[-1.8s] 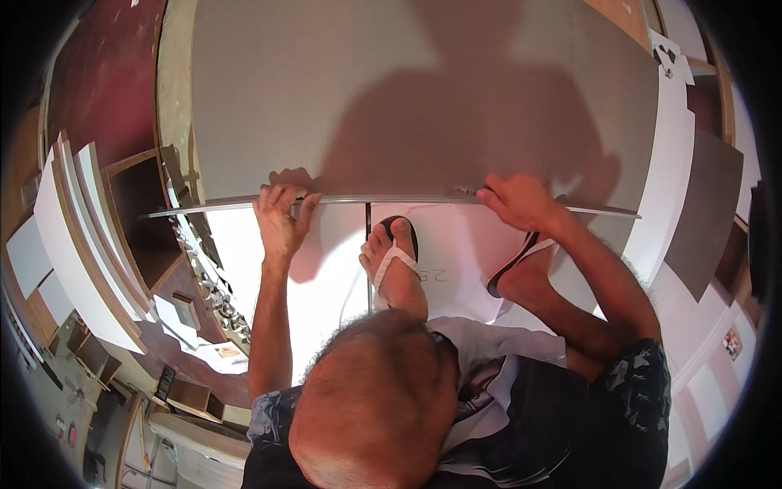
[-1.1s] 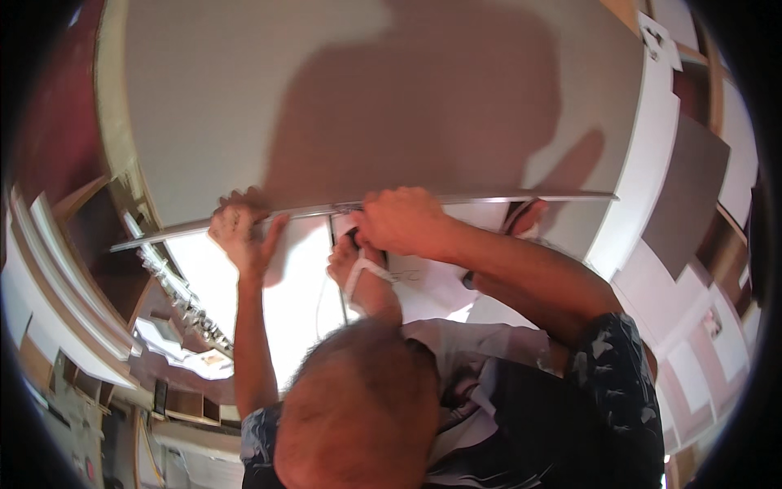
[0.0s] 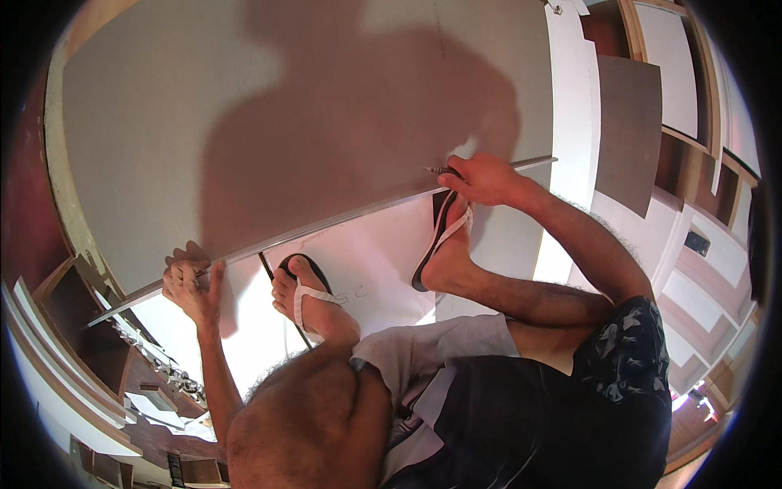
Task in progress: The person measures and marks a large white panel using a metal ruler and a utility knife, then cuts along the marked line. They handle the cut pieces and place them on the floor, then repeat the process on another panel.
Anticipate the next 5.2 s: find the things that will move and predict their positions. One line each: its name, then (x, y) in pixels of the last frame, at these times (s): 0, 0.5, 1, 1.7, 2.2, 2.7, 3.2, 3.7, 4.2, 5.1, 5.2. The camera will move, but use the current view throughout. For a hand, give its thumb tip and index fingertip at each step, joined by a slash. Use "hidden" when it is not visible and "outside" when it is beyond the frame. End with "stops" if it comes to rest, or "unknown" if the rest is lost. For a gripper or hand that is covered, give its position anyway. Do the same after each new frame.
long metal ruler: (318, 225) (325, 221) (332, 210) (342, 201) (336, 206) (335, 210) (332, 215) (315, 228) (331, 224) (332, 243) (333, 245)
black utility knife: (450, 172) (462, 163) (429, 143) (388, 177) (384, 180) (380, 183) (384, 196) (387, 208) (288, 269) (432, 236) (430, 234)
left hand: (219, 262)/(203, 265) (209, 260)/(197, 258) (197, 268)/(186, 268) (193, 270)/(182, 270) (194, 271)/(184, 270) (194, 270)/(184, 269) (202, 269)/(192, 267) (207, 267)/(196, 265) (207, 265)/(198, 266) (191, 278)/(175, 282) (190, 282)/(175, 285)
right hand: (445, 175)/(465, 181) (454, 160)/(442, 150) (427, 160)/(439, 151) (368, 165)/(382, 179) (362, 181)/(380, 188) (362, 179)/(381, 186) (363, 185)/(383, 192) (376, 225)/(395, 213) (286, 288)/(295, 269) (424, 249)/(427, 239) (423, 247)/(425, 236)

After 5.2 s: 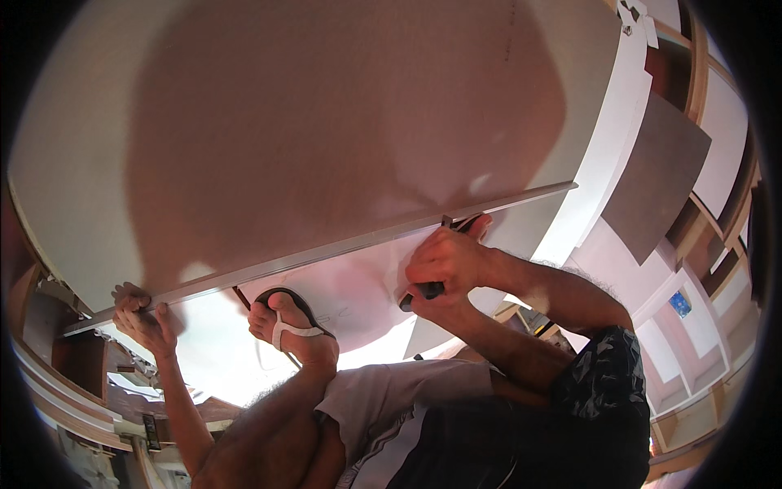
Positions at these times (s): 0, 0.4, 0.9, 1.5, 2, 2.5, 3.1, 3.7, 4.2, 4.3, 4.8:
long metal ruler: (318, 253) (324, 255) (321, 256) (325, 249) (326, 250) (326, 247) (328, 241) (319, 238) (314, 201) (317, 194) (321, 185)
black utility knife: (433, 281) (428, 278) (418, 270) (412, 302) (421, 270) (334, 309) (407, 266) (307, 355) (504, 144) (583, 82) hidden
left hand: (159, 300)/(144, 301) (159, 304)/(141, 301) (159, 302)/(140, 297) (158, 303)/(145, 302) (158, 303)/(142, 300) (165, 306)/(151, 304) (155, 300)/(139, 296) (154, 295)/(141, 294) (149, 287)/(133, 286) stops
right hand: (422, 293)/(427, 284) (417, 287)/(425, 276) (409, 280)/(418, 269) (404, 315)/(402, 298) (414, 281)/(425, 268) (329, 322)/(333, 304) (399, 277)/(407, 266) (302, 387)/(300, 366) (505, 152)/(535, 79) (640, 78)/(598, 43) unknown

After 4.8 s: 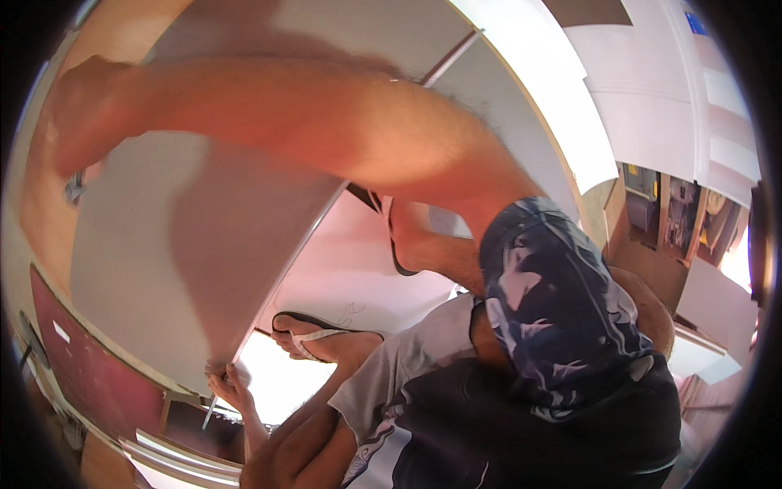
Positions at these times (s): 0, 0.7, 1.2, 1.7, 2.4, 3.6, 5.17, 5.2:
long metal ruler: (310, 232) (249, 328) (233, 360) (251, 343) (301, 291) (314, 285) (324, 278) (323, 278)
black utility knife: (77, 183) (240, 299) (231, 357) (254, 329) (361, 167) (351, 188) (307, 253) (299, 262)
left hand: (230, 366)/(226, 369) (213, 394)/(214, 397) (209, 394)/(211, 398) (208, 391)/(213, 389) (213, 393)/(213, 392) (213, 394)/(212, 395) (220, 398)/(211, 395) (219, 398)/(210, 395)
right hand: (79, 167)/(88, 160) (249, 299)/(242, 288) (229, 365)/(237, 344) (252, 336)/(265, 317) (363, 171)/(385, 150) (351, 196)/(372, 172) (308, 263)/(332, 239) (300, 273)/(325, 250)

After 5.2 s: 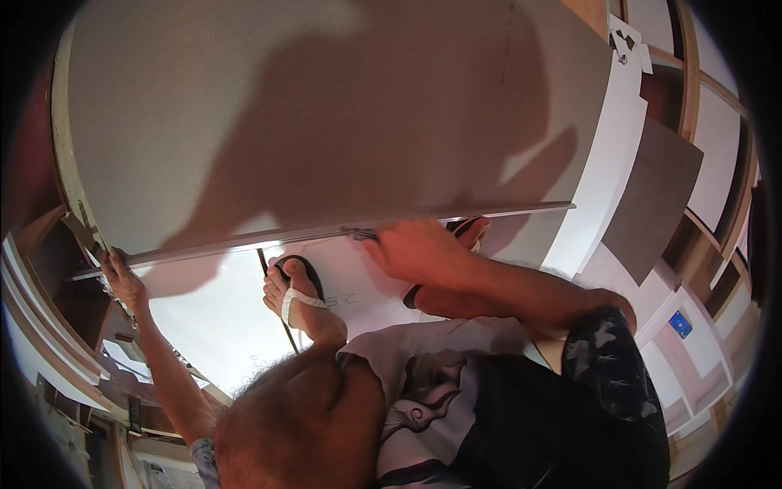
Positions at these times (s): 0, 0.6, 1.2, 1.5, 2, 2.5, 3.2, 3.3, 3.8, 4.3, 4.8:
long metal ruler: (312, 232) (316, 236) (319, 228) (221, 231) (126, 252) (127, 256) (258, 226) (267, 226) (212, 234) (127, 258) (246, 231)
black utility knife: (367, 235) (460, 222) (453, 224) (302, 189) (132, 258) (130, 260) (292, 237) (345, 229) (216, 231) (127, 263) (304, 237)
left hand: (116, 259)/(107, 246) (113, 257)/(108, 250) (118, 259)/(112, 246) (116, 249)/(101, 259) (109, 263)/(125, 254) (110, 260)/(129, 257) (111, 264)/(125, 261) (108, 266)/(123, 259) (109, 261)/(126, 260) (111, 265)/(127, 261) (108, 264)/(121, 259)
right hand: (367, 248)/(394, 246) (456, 234)/(474, 229) (461, 232)/(478, 227) (317, 210)/(317, 186) (135, 266)/(149, 249) (130, 268)/(151, 256) (292, 248)/(315, 234) (351, 241)/(374, 228) (220, 241)/(238, 225) (129, 271)/(151, 264) (300, 248)/(326, 235)

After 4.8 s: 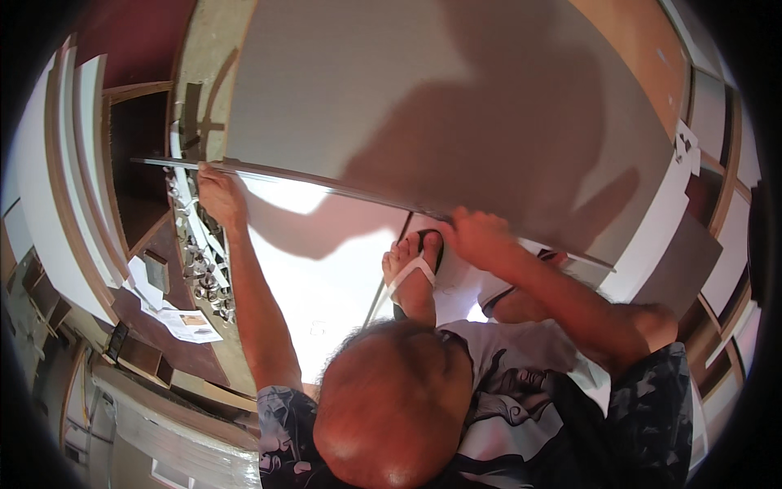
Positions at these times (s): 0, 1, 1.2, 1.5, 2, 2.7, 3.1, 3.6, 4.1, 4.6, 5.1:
long metal ruler: (373, 197) (227, 171) (357, 195) (373, 197) (251, 168) (327, 179) (397, 198) (412, 203) (407, 198) (454, 211) (431, 204)
black utility knife: (445, 219) (238, 170) (265, 173) (439, 218) (251, 168) (325, 187) (517, 240) (548, 250) (606, 247) (573, 253) (561, 245)
left hand: (205, 162)/(214, 168) (208, 164)/(221, 173) (206, 162)/(219, 171) (205, 161)/(216, 170) (206, 163)/(219, 170) (207, 161)/(217, 166) (203, 163)/(206, 167) (192, 159)/(199, 171) (184, 157)/(199, 170) (183, 149)/(192, 156) (194, 144)/(208, 156)
right hand: (442, 226)/(461, 225) (239, 178)/(264, 187) (267, 186)/(289, 192) (441, 228)/(460, 229) (254, 175)/(281, 176) (330, 201)/(349, 204) (514, 249)/(526, 250) (548, 257)/(555, 260) (604, 255)/(607, 257) (571, 265)/(579, 253) (558, 256)/(570, 241)

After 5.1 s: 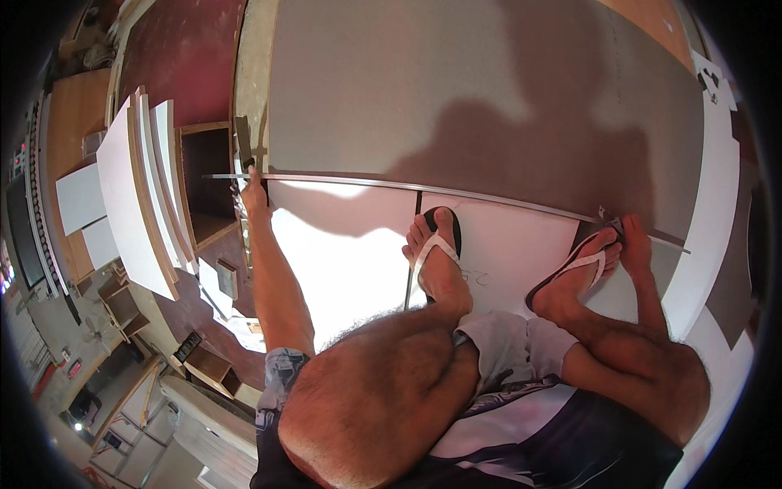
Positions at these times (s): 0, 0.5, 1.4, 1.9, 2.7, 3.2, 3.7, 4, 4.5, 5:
long metal ruler: (452, 192) (455, 190) (477, 133) (486, 47) (612, 46) (647, 122) (636, 77) (598, 29) outside outside
black utility knife: (615, 226) (614, 216) (646, 173) (656, 154) (656, 197) (677, 200) (684, 158) (684, 109) (672, 92) (678, 229)
left hand: (252, 166)/(266, 178) (254, 161)/(266, 175) (253, 135)/(261, 130) (294, 93)/(282, 80) (279, 130)/(262, 138) (268, 133)/(258, 143) (263, 140)/(241, 140) (262, 144)/(242, 143) (269, 143)/(248, 140) (285, 118)/(276, 120)
right hand: (614, 240)/(623, 219) (616, 230)/(620, 215) (638, 181)/(647, 172) (646, 158)/(652, 158) (649, 196)/(654, 204) (671, 207)/(678, 212) (678, 164)/(686, 166) (681, 116)/(686, 114) (671, 105)/(675, 99) (673, 233)/(675, 233)

